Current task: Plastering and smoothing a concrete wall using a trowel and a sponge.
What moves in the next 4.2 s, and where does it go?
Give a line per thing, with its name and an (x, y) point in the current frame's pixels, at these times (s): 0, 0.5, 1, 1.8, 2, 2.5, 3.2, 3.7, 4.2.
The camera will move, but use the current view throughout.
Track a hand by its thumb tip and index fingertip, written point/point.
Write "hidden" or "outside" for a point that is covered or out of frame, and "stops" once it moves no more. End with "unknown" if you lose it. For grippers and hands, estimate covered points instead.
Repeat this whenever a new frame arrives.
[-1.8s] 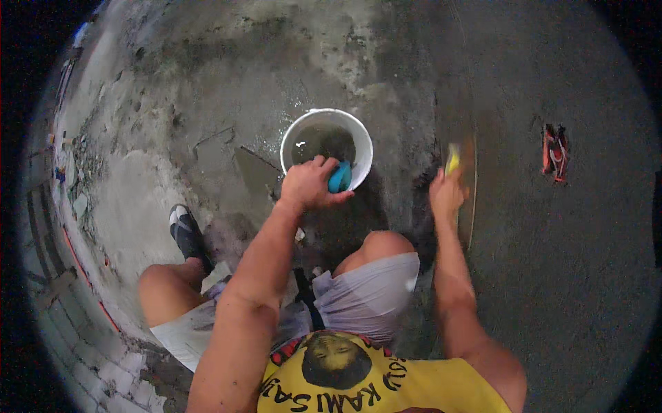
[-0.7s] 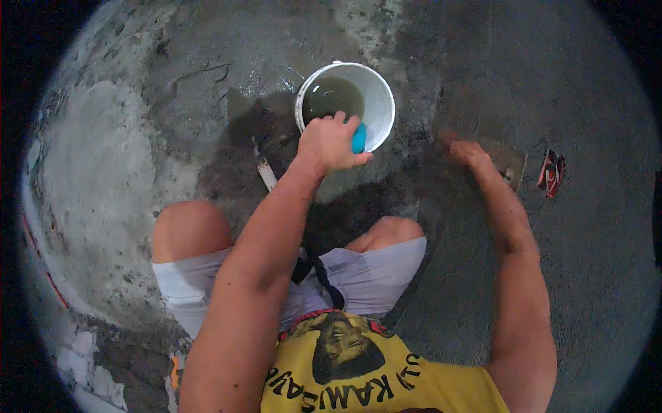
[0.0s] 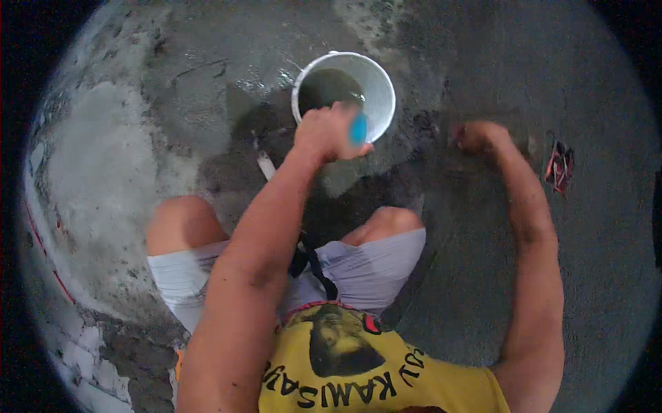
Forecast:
wooden plastering float with yellow handle: (490, 139) (487, 131) (486, 134) (523, 92) (496, 98) (519, 84) (466, 204) (465, 229) (469, 204)
teal sponge: (358, 129) (358, 132) (355, 131) (372, 132) (350, 136) (363, 132) stops
right hand: (467, 134)/(466, 132) (458, 137)/(460, 132) (467, 132)/(470, 124) (485, 82)/(487, 81) (484, 90)/(487, 92) (489, 73)/(493, 72) (446, 184)/(461, 165) (458, 200)/(479, 188) (448, 178)/(452, 161)

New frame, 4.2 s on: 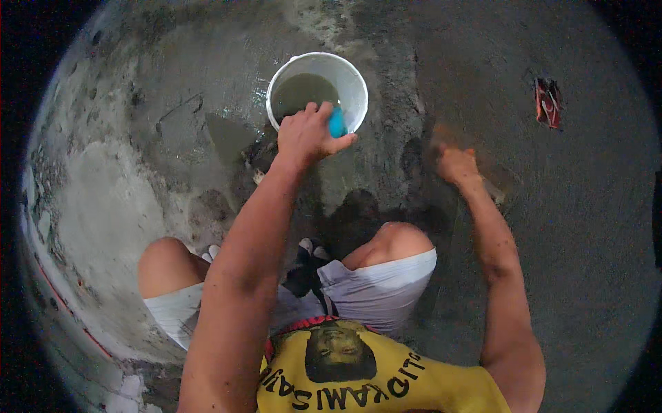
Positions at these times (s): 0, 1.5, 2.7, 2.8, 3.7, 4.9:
wooden plastering float with yellow handle: (471, 167) (492, 157) (444, 218) (436, 266) (429, 270) (434, 276)
teal sponge: (336, 122) (349, 118) (310, 124) (305, 119) (391, 147) (426, 114)
left hand: (352, 140)/(327, 112) (355, 141)/(333, 108) (330, 129)/(308, 117) (322, 127)/(301, 116) (405, 160)/(411, 133) (424, 130)/(432, 103)
right hand: (441, 148)/(441, 130) (451, 151)/(446, 148) (424, 207)/(438, 192) (422, 259)/(435, 249) (417, 266)/(426, 265) (424, 263)/(430, 263)

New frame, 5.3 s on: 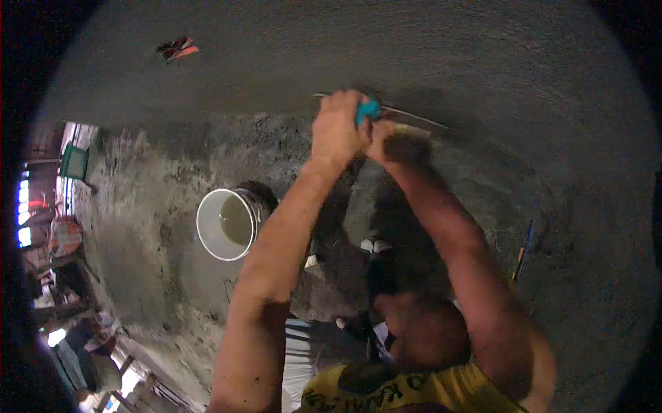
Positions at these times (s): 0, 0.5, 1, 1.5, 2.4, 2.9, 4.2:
wooden plastering float with yellow handle: (391, 119) (360, 113) (369, 115) (456, 138) (342, 104) (402, 122) (426, 132)
teal sponge: (366, 112) (254, 179) (236, 229) (241, 226) (241, 234) (201, 234) (209, 190)
left hand: (340, 133)/(336, 108) (252, 194)/(232, 180) (248, 236)/(230, 223) (253, 236)/(233, 221) (250, 237)/(240, 223) (193, 223)/(197, 213) (215, 179)/(205, 170)
right hand: (353, 137)/(360, 127) (333, 136)/(341, 122) (338, 131)/(348, 115) (418, 144)/(431, 128) (315, 127)/(329, 114) (367, 139)/(380, 129) (398, 144)/(410, 134)

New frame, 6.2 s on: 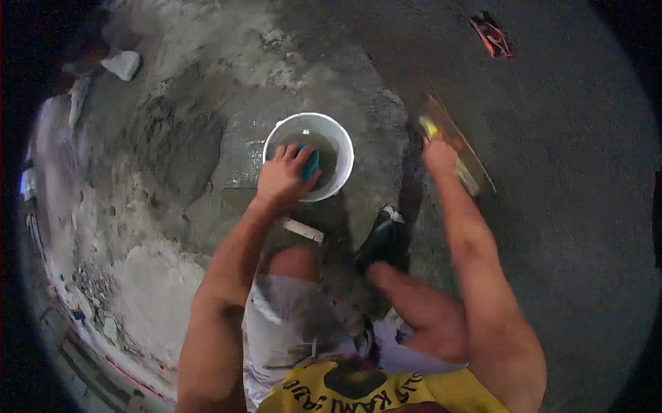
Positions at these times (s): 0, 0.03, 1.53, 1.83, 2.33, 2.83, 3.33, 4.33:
wooden plastering float with yellow handle: (455, 147) (463, 160) (470, 178) (463, 138) (516, 216) (471, 199) (525, 235) (457, 200)
teal sponge: (309, 164) (313, 161) (308, 163) (311, 166) (306, 159) (297, 160) (346, 164) (450, 179)
left hand: (315, 175)/(308, 149) (317, 174)/(310, 149) (315, 172)/(307, 148) (316, 174)/(308, 150) (315, 172)/(308, 148) (303, 169)/(296, 143) (273, 147)/(275, 131) (464, 180)/(452, 156)
right hand: (425, 138)/(437, 138) (429, 147)/(441, 146) (442, 172)/(455, 168) (433, 133)/(449, 128) (494, 207)/(509, 198) (447, 188)/(461, 185) (508, 240)/(516, 242) (460, 208)/(456, 202)

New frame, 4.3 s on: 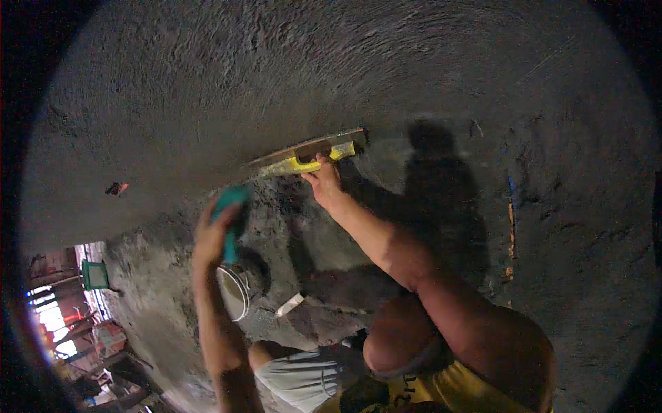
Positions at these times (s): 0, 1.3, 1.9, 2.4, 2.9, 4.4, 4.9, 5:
wooden plastering float with yellow handle: (308, 153) (368, 139) (378, 135) (343, 143) (313, 146) (366, 140) (390, 119) (414, 91)
teal sponge: (231, 215) (249, 194) (237, 222) (211, 286) (240, 277) hidden hidden hidden
left hand: (222, 213)/(216, 204) (256, 201)/(242, 180) (251, 220)/(235, 207) (201, 272)/(197, 276) (246, 275)/(231, 277) (252, 261)/(252, 257) (248, 260)/(266, 259) (248, 260)/(266, 258)
right hand: (317, 152)/(314, 150) (382, 138)/(376, 136) (400, 135)/(395, 133) (360, 144)/(357, 143) (326, 154)/(323, 155) (391, 137)/(390, 138) (418, 114)/(420, 114) (434, 91)/(438, 92)

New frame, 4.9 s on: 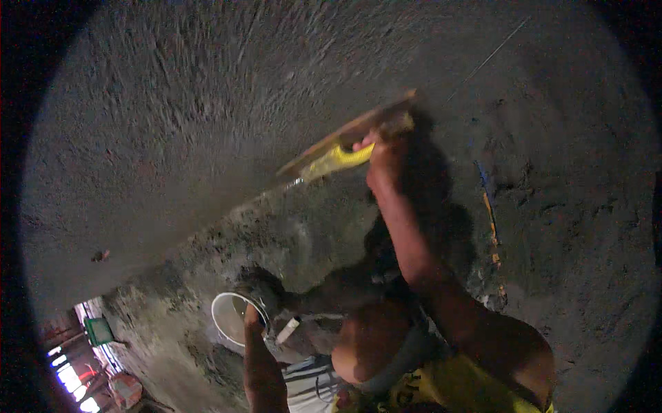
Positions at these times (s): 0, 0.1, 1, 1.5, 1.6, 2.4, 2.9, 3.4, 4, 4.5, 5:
wooden plastering float with yellow handle: (350, 137) (366, 107) (343, 141) (363, 127) (336, 149) (328, 149) (300, 108) (364, 133) (298, 105) (312, 154) (371, 147)
teal sponge: hidden hidden (239, 289) (279, 250) (263, 269) (257, 297) (230, 312) (258, 294) (239, 305) (220, 313) (252, 299)
left hand: (245, 293)/(262, 288) (245, 293)/(262, 287) (233, 282)/(240, 273) (283, 252)/(264, 242) (261, 270)/(245, 262) (258, 295)/(251, 291) (249, 303)/(237, 306) (262, 289)/(250, 290) (246, 302)/(235, 303) (254, 298)/(249, 295) (260, 301)/(252, 295)
right hand: (377, 126)/(379, 126) (387, 104)/(392, 103) (360, 135)/(368, 123) (380, 123)/(383, 121) (351, 136)/(357, 132) (356, 130)/(352, 125) (360, 106)/(349, 111) (400, 115)/(389, 110) (349, 94)/(338, 97) (374, 147)/(370, 148) (394, 138)/(384, 147)

